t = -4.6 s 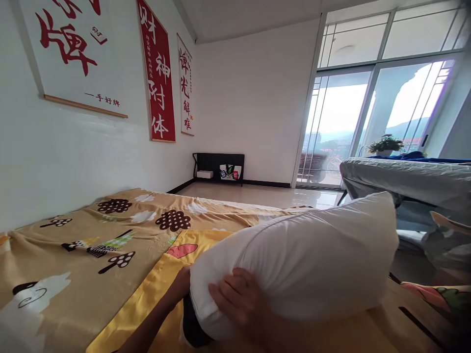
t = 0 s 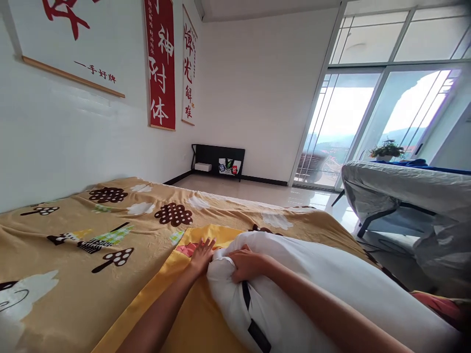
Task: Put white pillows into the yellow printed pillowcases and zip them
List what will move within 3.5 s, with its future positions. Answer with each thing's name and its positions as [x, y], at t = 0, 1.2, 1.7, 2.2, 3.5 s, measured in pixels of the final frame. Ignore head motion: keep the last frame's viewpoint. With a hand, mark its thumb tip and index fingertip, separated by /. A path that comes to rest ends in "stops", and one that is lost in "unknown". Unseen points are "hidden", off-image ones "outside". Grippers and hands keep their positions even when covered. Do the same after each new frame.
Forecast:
white pillow: [324, 294] [360, 284] [346, 290] [334, 295] hidden
yellow rabbit-print pillowcase: [193, 304] [238, 312] [246, 312] [204, 291] [203, 290]
left hand: [211, 253]/[217, 251] [212, 288]/[217, 271] [246, 332]/[248, 340] [216, 282]/[219, 283] [228, 262]/[227, 261]
right hand: [235, 282]/[228, 273] [306, 200]/[300, 206] unknown

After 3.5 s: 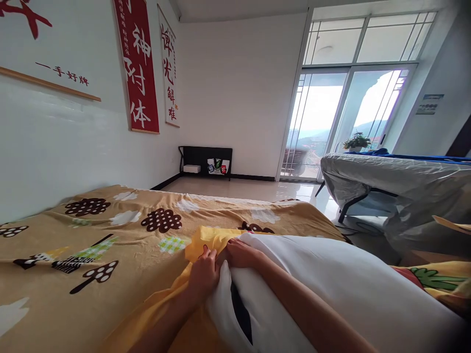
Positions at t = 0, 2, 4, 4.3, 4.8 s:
white pillow: hidden [342, 283] [346, 308] [335, 293] [348, 300]
yellow rabbit-print pillowcase: [193, 294] [195, 300] [199, 307] [201, 299] [204, 302]
left hand: [217, 263]/[217, 262] [238, 321]/[238, 313] [254, 308]/[247, 318] [234, 279]/[232, 277] [226, 234]/[225, 232]

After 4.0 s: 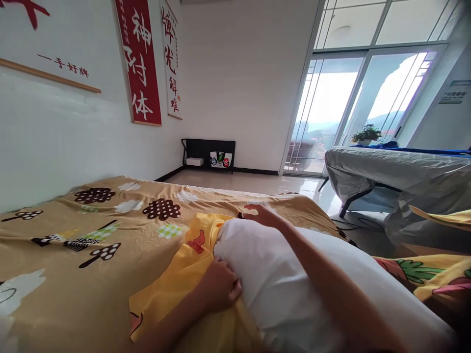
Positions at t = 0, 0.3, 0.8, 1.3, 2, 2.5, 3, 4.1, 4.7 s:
white pillow: [320, 289] [314, 277] [319, 280] [330, 287] [325, 287] [318, 279] [312, 257] [322, 265] [310, 260]
yellow rabbit-print pillowcase: [188, 282] [189, 276] [191, 278] [193, 270] [191, 270] [195, 263] [208, 230] [226, 238] [222, 236]
left hand: [236, 286]/[230, 294] [220, 261]/[219, 259] [215, 221]/[215, 220] [261, 230]/[265, 226] [261, 235]/[259, 234] [278, 238]/[275, 236] [204, 244]/[204, 239] [192, 223]/[187, 215] [174, 263]/[173, 258]
right hand: [244, 218]/[242, 212] [239, 235]/[241, 226] [240, 244]/[243, 233] [246, 243]/[240, 249] [263, 243]/[269, 233] [272, 229]/[269, 233] [270, 205]/[271, 213] [233, 198]/[229, 187] [228, 188]/[246, 197]

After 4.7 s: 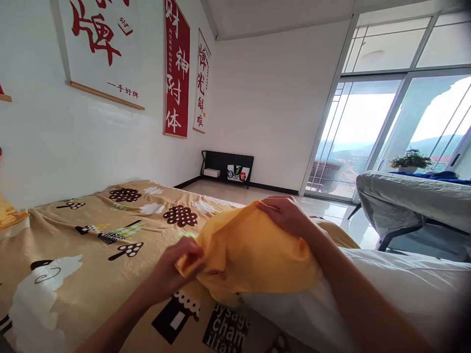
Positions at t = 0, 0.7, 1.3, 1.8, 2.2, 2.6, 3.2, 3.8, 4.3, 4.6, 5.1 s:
white pillow: [350, 294] [359, 297] [359, 299] [372, 303] [360, 298] [367, 302] [365, 301] [365, 301] [365, 299] [373, 302] [370, 301]
yellow rabbit-print pillowcase: [250, 250] [260, 262] [254, 266] [262, 266] [260, 256] [259, 254] [256, 259] [255, 267] [255, 257] [256, 262] [255, 264]
left hand: [204, 268]/[202, 263] [217, 241]/[223, 242] [208, 235]/[201, 249] [228, 221]/[220, 230] [210, 254]/[207, 229] [207, 230]/[201, 244] [227, 232]/[227, 224] [224, 225]/[220, 234] [229, 235]/[227, 237] [240, 247]/[228, 252] [225, 241]/[215, 248]
right hand: [257, 203]/[274, 215] [271, 216]/[293, 228] [267, 227]/[289, 236] [286, 221]/[308, 237] [288, 218]/[310, 233] [298, 218]/[314, 235] [291, 225]/[304, 239] [300, 221]/[296, 222] [243, 245]/[233, 231] [244, 251]/[237, 245] [236, 258]/[231, 258]

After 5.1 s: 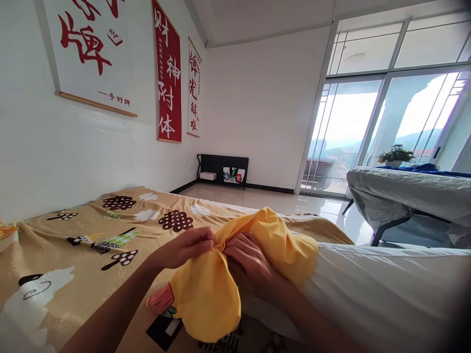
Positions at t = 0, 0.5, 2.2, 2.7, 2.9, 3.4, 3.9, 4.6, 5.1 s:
white pillow: [346, 289] [348, 291] hidden [351, 299] [351, 297] [334, 292] [331, 282] [339, 277] [307, 281]
yellow rabbit-print pillowcase: [243, 263] [239, 269] [248, 264] [248, 262] [248, 260] [245, 254] [226, 250] [224, 249] [213, 242]
left hand: [213, 242]/[205, 250] [203, 269]/[194, 266] [220, 250]/[212, 254] [206, 243]/[206, 247] [202, 239]/[205, 244] [217, 253]/[215, 252] [203, 231]/[195, 241] [202, 215]/[193, 219] unknown
right hand: [225, 259]/[220, 259] [238, 244]/[231, 252] unknown

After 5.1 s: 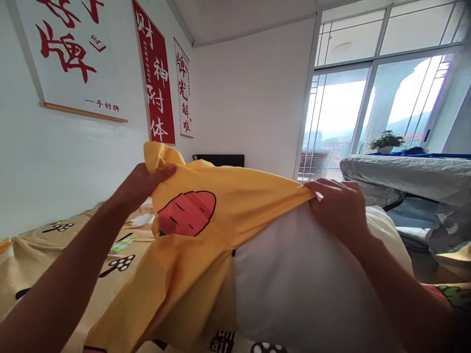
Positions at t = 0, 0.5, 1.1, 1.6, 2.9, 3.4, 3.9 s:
white pillow: [294, 270] [275, 270] [274, 258] [271, 264] [261, 280] [243, 279] [252, 278]
yellow rabbit-print pillowcase: [202, 240] [195, 253] [187, 266] [169, 262] [183, 275] [171, 295] [168, 301]
right hand: [316, 191]/[304, 190] [247, 260]/[239, 241] [257, 271]/[240, 264] [219, 256]/[214, 257] [221, 275]/[218, 285] [188, 280]/[190, 270] [177, 295]/[183, 294]

